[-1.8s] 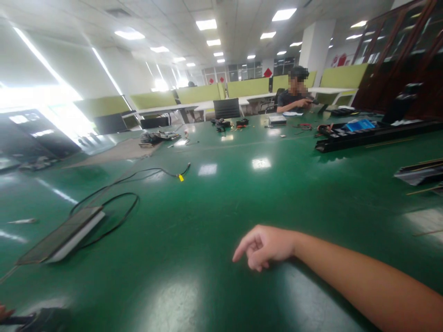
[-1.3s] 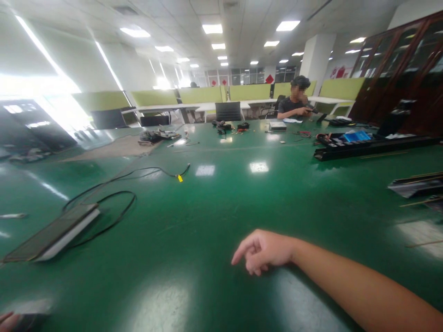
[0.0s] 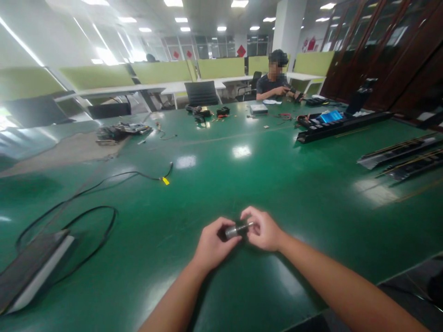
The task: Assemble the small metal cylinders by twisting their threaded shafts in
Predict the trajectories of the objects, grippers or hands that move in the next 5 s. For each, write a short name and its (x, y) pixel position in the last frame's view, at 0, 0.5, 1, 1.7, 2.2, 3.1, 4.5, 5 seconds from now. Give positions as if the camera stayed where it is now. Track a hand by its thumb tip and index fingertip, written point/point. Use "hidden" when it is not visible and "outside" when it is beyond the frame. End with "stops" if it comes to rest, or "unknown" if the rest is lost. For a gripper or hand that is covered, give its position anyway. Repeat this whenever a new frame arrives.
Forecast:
right hand: (249, 236)/(242, 221) (245, 237)/(241, 231) (242, 235)/(238, 232) (242, 235)/(240, 235) (243, 234)/(240, 234) (243, 233)/(243, 232) (243, 231)/(245, 229) (244, 229)/(246, 227)

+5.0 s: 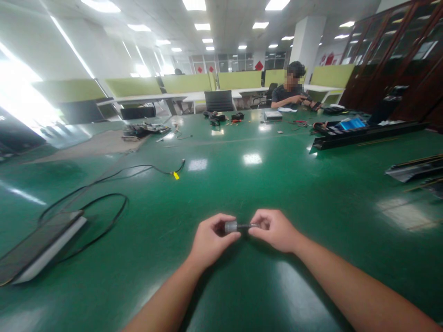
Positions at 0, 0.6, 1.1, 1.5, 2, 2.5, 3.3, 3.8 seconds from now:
right hand: (250, 232)/(253, 230) (250, 231)/(252, 229) (252, 230)/(254, 228) (253, 230)/(255, 228) (254, 230)/(255, 228) (253, 230)/(256, 228) (254, 229)/(256, 226) (266, 235)/(269, 230)

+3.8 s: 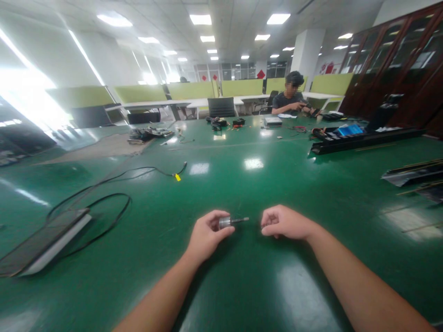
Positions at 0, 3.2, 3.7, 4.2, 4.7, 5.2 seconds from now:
small metal cylinder with threaded shaft: hidden hidden hidden (154, 249) (237, 235) (236, 234)
right hand: (262, 235)/(265, 230) (253, 251)/(240, 239) (252, 251)/(240, 239) (255, 247)/(242, 236) (254, 244)/(242, 220) (253, 247)/(244, 229)

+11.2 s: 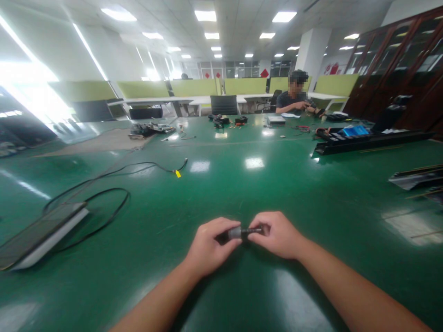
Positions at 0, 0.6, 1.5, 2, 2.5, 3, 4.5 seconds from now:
left hand: (242, 240)/(243, 228) (241, 239)/(242, 227) (239, 238)/(241, 227) (238, 237)/(240, 225) (237, 236)/(239, 224) stops

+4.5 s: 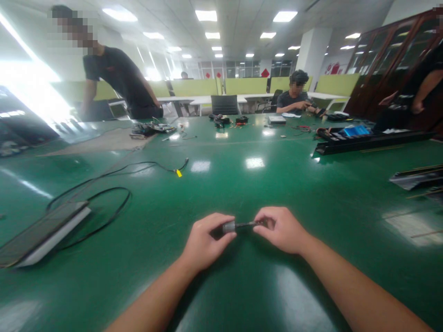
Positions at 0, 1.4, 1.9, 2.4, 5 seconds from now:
small metal cylinder with threaded shaft: (230, 227) (181, 209) hidden hidden hidden
left hand: (235, 234)/(237, 222) (189, 211)/(185, 203) unknown
right hand: (256, 229)/(256, 227) (266, 205)/(273, 226) (257, 212)/(264, 231) (251, 251)/(245, 241) (253, 261)/(241, 244)

